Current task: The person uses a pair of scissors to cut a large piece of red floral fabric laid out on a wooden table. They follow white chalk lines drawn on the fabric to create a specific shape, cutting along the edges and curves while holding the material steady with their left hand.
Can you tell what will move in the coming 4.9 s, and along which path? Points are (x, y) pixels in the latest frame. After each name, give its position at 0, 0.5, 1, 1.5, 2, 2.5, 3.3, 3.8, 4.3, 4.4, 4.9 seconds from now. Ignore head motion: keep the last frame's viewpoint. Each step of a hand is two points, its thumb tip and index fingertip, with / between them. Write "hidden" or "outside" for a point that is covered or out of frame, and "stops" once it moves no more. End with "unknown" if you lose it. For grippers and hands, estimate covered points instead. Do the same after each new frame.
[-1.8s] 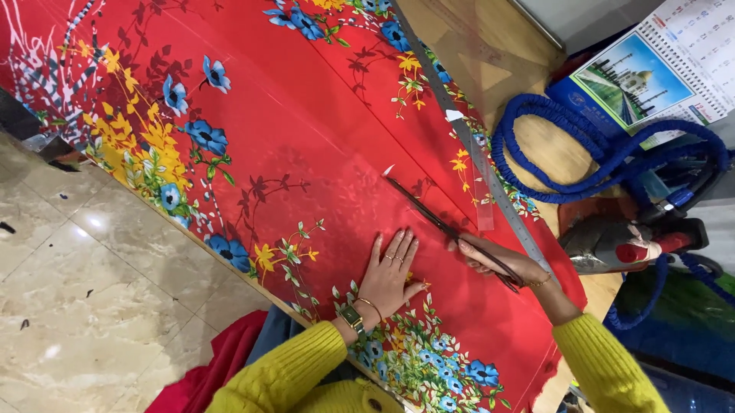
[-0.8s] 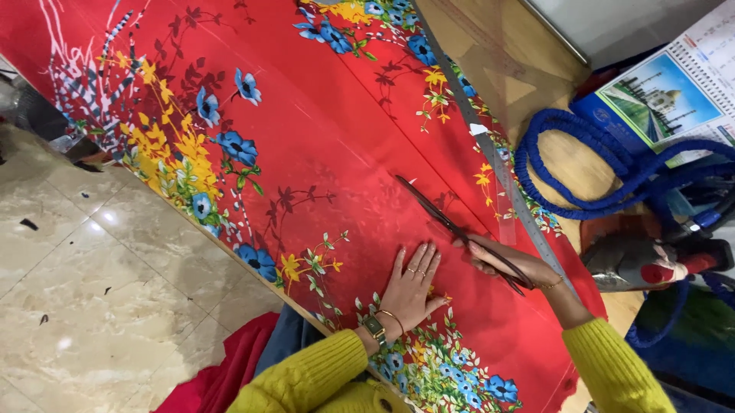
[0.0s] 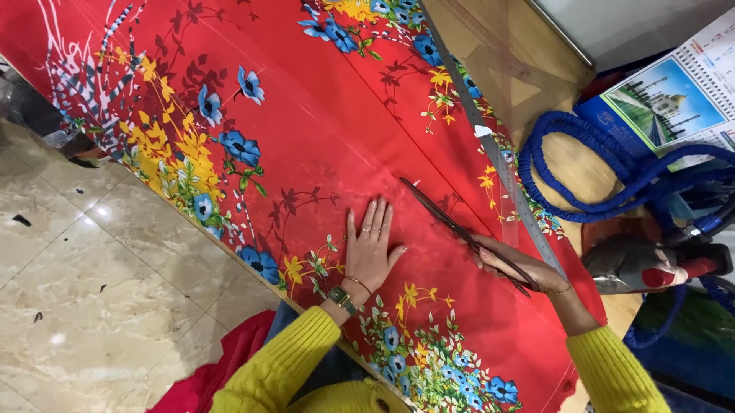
large dark tailor's scissors: (466, 235) (460, 231) (459, 230) (445, 216) (444, 217) (435, 208) stops
right hand: (481, 248)/(471, 236) (468, 243)/(457, 232) (462, 235)/(451, 224) (448, 221)/(434, 220) (445, 221)/(437, 213) (435, 213)/(431, 208) (432, 206)/(425, 210) (443, 215)/(433, 208) (445, 214)/(439, 204) (446, 217)/(440, 202) (447, 221)/(442, 205)

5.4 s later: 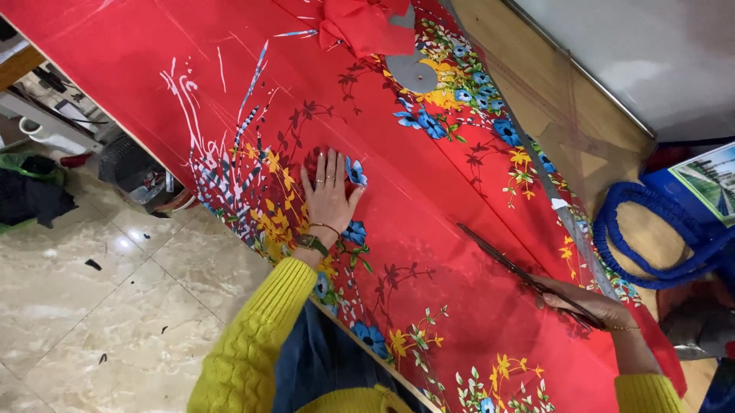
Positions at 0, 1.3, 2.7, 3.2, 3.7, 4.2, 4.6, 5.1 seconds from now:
large dark tailor's scissors: (529, 279) (517, 267) (509, 264) (519, 265) (499, 253) (493, 248) (492, 244) (477, 233)
left hand: (366, 186)/(340, 154) (459, 295)/(457, 253) (454, 277)/(444, 233) stops
right hand: (542, 297)/(529, 277) (540, 283)/(518, 264) (515, 274)/(502, 261) (539, 276)/(518, 263) (519, 265)/(498, 250) (496, 253)/(488, 239) (500, 250)/(491, 239) (482, 236)/(474, 229)

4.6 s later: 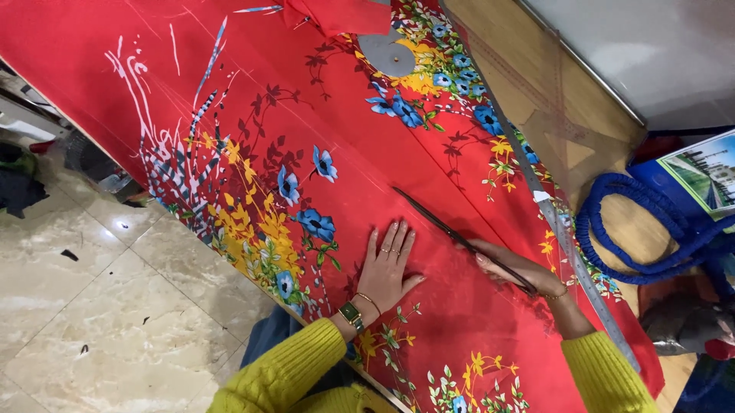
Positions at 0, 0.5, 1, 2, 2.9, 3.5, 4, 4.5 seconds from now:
large dark tailor's scissors: (465, 243) (450, 232) (449, 229) (428, 219) (413, 207) (410, 205) (392, 192) (391, 192)
right hand: (471, 251)/(466, 237) (453, 236)/(448, 226) (447, 234)/(446, 229) (423, 225)/(422, 232) (416, 210)/(412, 221) (406, 205)/(412, 219) (388, 195)/(391, 208) (385, 193)/(396, 209)

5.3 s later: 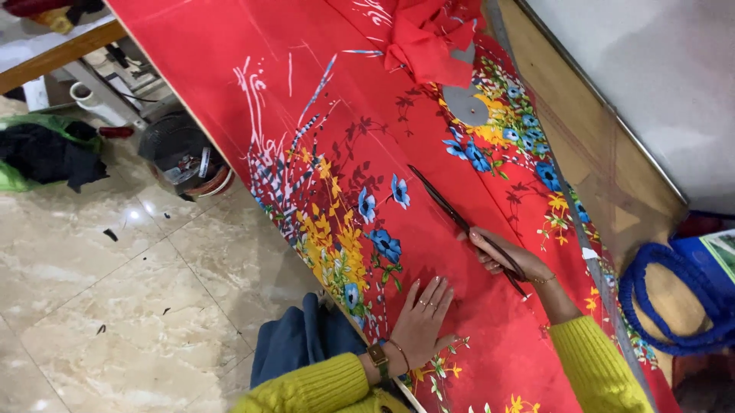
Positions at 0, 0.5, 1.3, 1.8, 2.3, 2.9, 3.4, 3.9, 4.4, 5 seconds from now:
large dark tailor's scissors: (466, 228) (468, 233) (475, 227) (474, 234) (465, 219) (458, 212) (454, 210) (453, 206) (442, 194) (440, 188)
left hand: (462, 338)/(453, 290) (456, 342)/(441, 295) (391, 279)/(382, 231) (400, 231)/(394, 190) (400, 218)/(396, 176) stops
right hand: (470, 233)/(455, 246) (471, 236)/(457, 248) (494, 238)/(475, 234) (481, 245)/(466, 236) (469, 223)/(460, 219) (465, 213)/(457, 213) (460, 207)/(453, 212) (460, 200)/(445, 206) (448, 192)/(436, 196) (444, 186)/(436, 188)

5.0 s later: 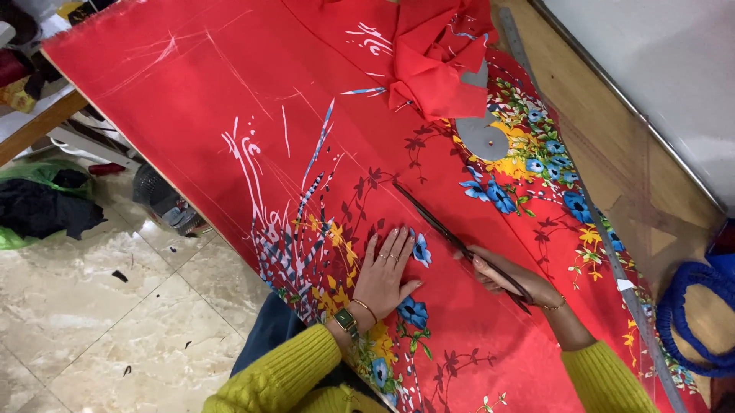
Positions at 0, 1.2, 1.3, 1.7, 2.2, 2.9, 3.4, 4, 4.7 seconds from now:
large dark tailor's scissors: (464, 250) (440, 225) (438, 224) (434, 221) (422, 212) (418, 208) (410, 203) (398, 196) (380, 181)
left hand: (423, 281)/(415, 237) (422, 280)/(413, 237) (422, 280)/(414, 237) (422, 281)/(413, 237) (421, 281)/(411, 237) (420, 280)/(409, 237) (366, 210)/(347, 168) stops
right hand: (470, 254)/(458, 244) (447, 230)/(435, 223) (445, 228)/(435, 224) (436, 225)/(426, 225) (424, 212)/(420, 215) (415, 209)/(413, 218) (409, 202)/(406, 210) (397, 192)/(395, 207) (377, 179)/(380, 188)

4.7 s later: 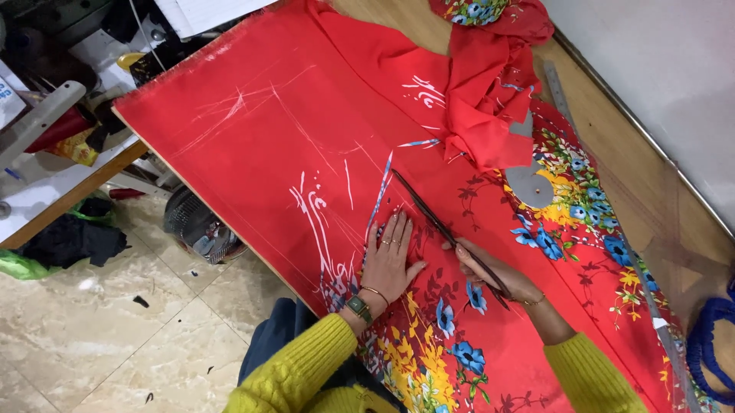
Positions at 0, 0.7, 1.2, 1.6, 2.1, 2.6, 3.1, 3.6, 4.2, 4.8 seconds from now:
large dark tailor's scissors: (452, 241) (441, 226) (441, 224) (431, 213) (429, 211) (422, 202) stops
left hand: (427, 264)/(411, 222) (427, 264)/(411, 221) (427, 264)/(410, 221) (427, 264)/(409, 220) (426, 265)/(408, 219) (426, 261)/(408, 219) (427, 263)/(409, 219) (426, 266)/(409, 220) (420, 278)/(399, 235) (397, 250)/(370, 211)
right hand: (456, 243)/(447, 244) (444, 228)/(435, 235) (437, 228)/(431, 235) (431, 214)/(418, 223) (426, 213)/(421, 218) (420, 204)/(411, 212) (420, 206)/(417, 219) (419, 203)/(414, 207) (423, 203)/(415, 206) (419, 195)/(415, 211)

